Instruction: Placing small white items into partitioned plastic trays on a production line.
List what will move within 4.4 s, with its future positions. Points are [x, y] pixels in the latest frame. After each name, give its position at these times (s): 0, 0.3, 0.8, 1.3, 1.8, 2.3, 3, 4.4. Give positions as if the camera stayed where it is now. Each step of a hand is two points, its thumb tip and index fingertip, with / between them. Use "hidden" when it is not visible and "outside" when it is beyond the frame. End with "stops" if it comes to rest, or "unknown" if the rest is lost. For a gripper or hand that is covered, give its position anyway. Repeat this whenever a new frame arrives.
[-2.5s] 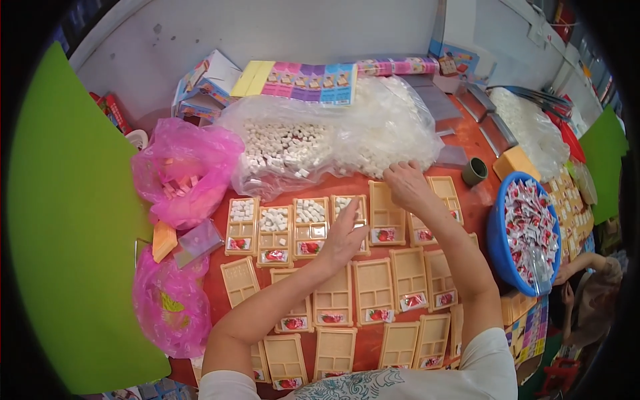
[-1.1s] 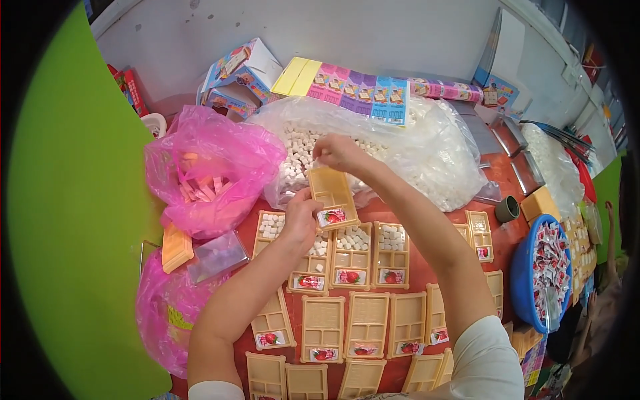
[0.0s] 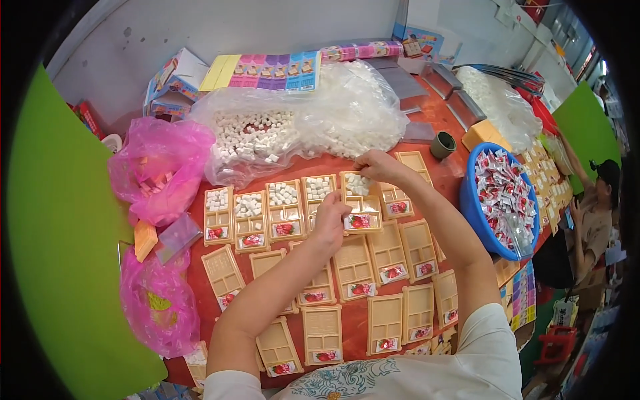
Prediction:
beige partitioned plastic tray: [360, 202] [361, 197] [352, 192] stops
beige partitioned plastic tray: [395, 196] [395, 196] [395, 196] [395, 196] [383, 181] [287, 178] [252, 178] [356, 191]
left hand: [350, 208]/[349, 190] [350, 208]/[347, 189] [352, 220]/[344, 200] [356, 219]/[346, 196] [359, 198]/[343, 179] [279, 189]/[277, 171] [247, 186]/[248, 171] [347, 201]/[348, 181]
right hand: [361, 174]/[354, 171] [362, 171]/[356, 170] [366, 163]/[360, 161] [384, 170]/[383, 165] [386, 153]/[383, 150] [282, 144]/[281, 144] [269, 129]/[266, 130] [364, 161]/[357, 158]

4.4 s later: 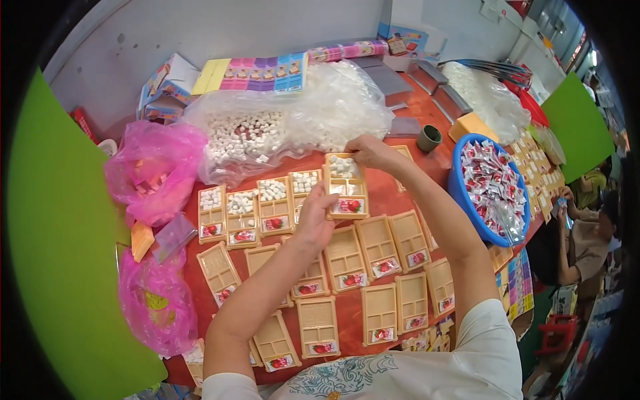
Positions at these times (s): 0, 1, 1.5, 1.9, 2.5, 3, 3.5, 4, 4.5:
beige partitioned plastic tray: [346, 186] [373, 185] stops
beige partitioned plastic tray: [403, 164] [403, 164] [403, 164] [403, 164] [403, 163] [398, 149] [297, 179] [225, 183] [230, 169]
left hand: [336, 195]/[338, 176] [354, 201]/[350, 173] [381, 196]/[375, 166] [385, 193]/[379, 165] [391, 168]/[378, 150] [392, 160]/[391, 144] [294, 196]/[296, 182] [224, 200]/[226, 190] [232, 182]/[234, 174]
right hand: [353, 157]/[346, 155] [378, 173]/[373, 165] [402, 155]/[398, 146] [402, 150]/[401, 146] [404, 143]/[402, 140] [406, 130]/[403, 126] [306, 145]/[305, 143] [255, 147]/[250, 141] [259, 131]/[253, 133]

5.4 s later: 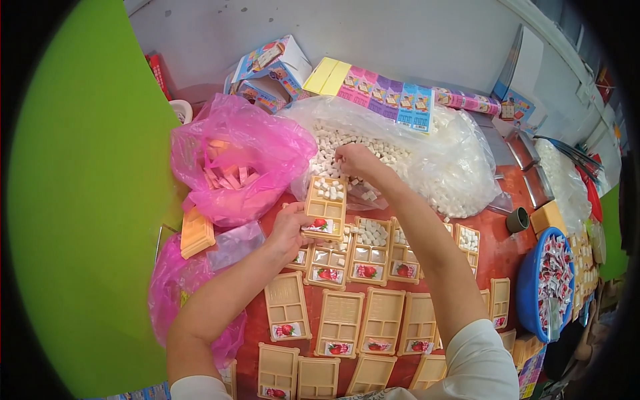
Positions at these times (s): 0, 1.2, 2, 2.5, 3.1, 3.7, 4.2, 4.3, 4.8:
beige partitioned plastic tray: [325, 206] [401, 262] [498, 254] [486, 245] stops
left hand: [315, 216]/[316, 206] [373, 262]/[375, 242] [482, 267]/[483, 256] [482, 278]/[479, 262] [471, 266]/[470, 234] [447, 248]/[435, 215] [418, 243]/[400, 210] [417, 244]/[399, 209] [370, 234]/[350, 202]
right hand: [341, 163]/[338, 160] [398, 192]/[394, 185] [491, 226]/[480, 217] [482, 219]/[476, 214] [471, 230]/[481, 212] [464, 231]/[476, 210] [469, 234]/[483, 212] [471, 238]/[485, 214] [501, 300]/[510, 282]

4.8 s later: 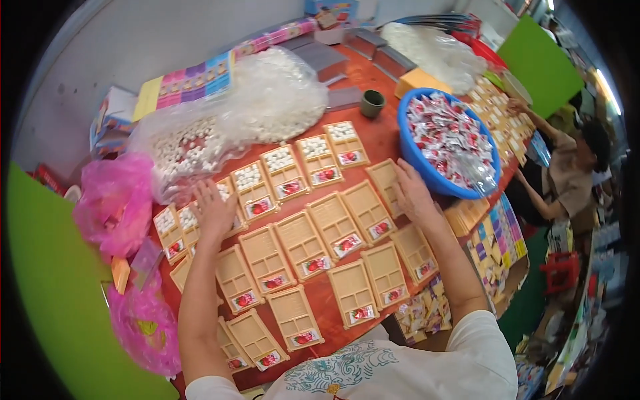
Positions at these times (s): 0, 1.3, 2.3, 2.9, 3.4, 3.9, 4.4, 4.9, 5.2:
beige partitioned plastic tray: [386, 187] [242, 194] [189, 170] [197, 171] [202, 180] [206, 203] [233, 236] [327, 225] [379, 191]
left hand: [235, 194]/[208, 180] [257, 199]/[258, 182] [190, 172]/[192, 161] [197, 174]/[195, 162] [201, 182]/[201, 169] [209, 204]/[208, 187] [233, 236]/[232, 215] [300, 213]/[309, 203] [337, 190]/[345, 185]
right hand: [397, 184]/[396, 163] [268, 205]/[269, 183] [205, 134]/[203, 125] [188, 146]/[187, 139] [189, 156]/[187, 148] [205, 165]/[205, 160] [234, 195]/[231, 178] [338, 204]/[331, 184] [388, 175]/[383, 158]

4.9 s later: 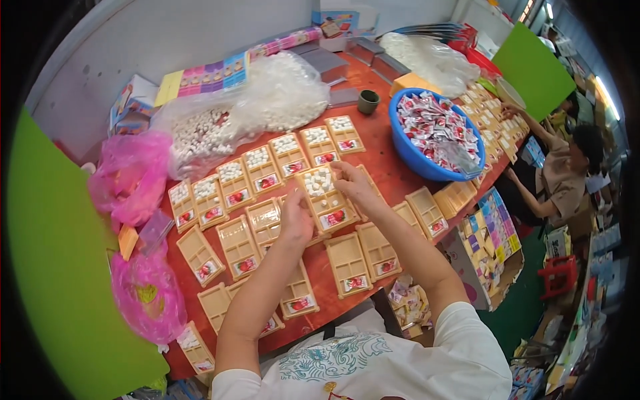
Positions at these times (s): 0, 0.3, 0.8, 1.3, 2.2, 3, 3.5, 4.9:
beige partitioned plastic tray: [326, 198] [372, 176] [379, 179] [378, 176] stops
left hand: [302, 188]/[310, 180] [335, 170]/[343, 168] [340, 174]/[347, 176] [336, 175]/[343, 178] [365, 177]/[374, 179] [371, 145]/[375, 142] [370, 165]/[373, 157] [337, 166]/[341, 156]
right hand: [336, 183]/[330, 166] [381, 162]/[378, 149] [388, 164]/[385, 153] [387, 167]/[386, 156] [384, 190]/[382, 185] [396, 181]/[397, 178] [388, 169]/[389, 167] [367, 176]/[369, 175]

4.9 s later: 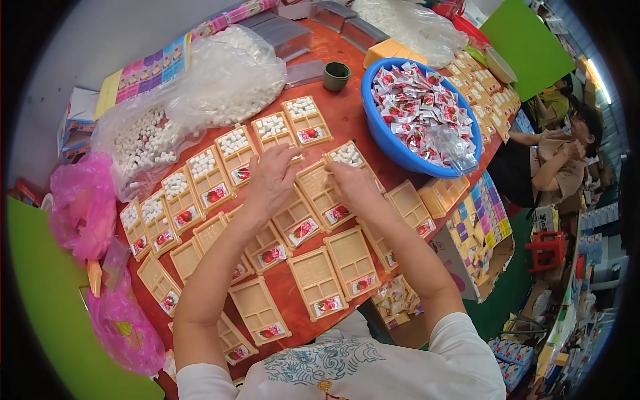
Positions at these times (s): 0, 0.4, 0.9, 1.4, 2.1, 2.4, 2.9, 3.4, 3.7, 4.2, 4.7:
beige partitioned plastic tray: [294, 215] [294, 215] [294, 215] [294, 215] [294, 215] [291, 211] [259, 206] [170, 193] [152, 186] [153, 176] [160, 171]
left hand: [293, 167]/[298, 153] [271, 207]/[276, 188] [242, 244]/[246, 224] [220, 245]/[222, 224] [277, 331]/[278, 316] [256, 327]/[256, 309] [242, 219]/[241, 199] [167, 201]/[165, 187] [147, 194]/[147, 179] [148, 183]/[149, 168] [154, 178]/[154, 165]
right hand: [334, 173]/[336, 171] [352, 179]/[355, 178] [345, 169]/[348, 170] [349, 180]/[347, 178] [298, 217]/[295, 212] [292, 205]/[288, 201] [264, 202]/[259, 200] [169, 194]/[167, 187] [151, 131]/[148, 122] [156, 128]/[150, 124] [152, 145]/[141, 145]

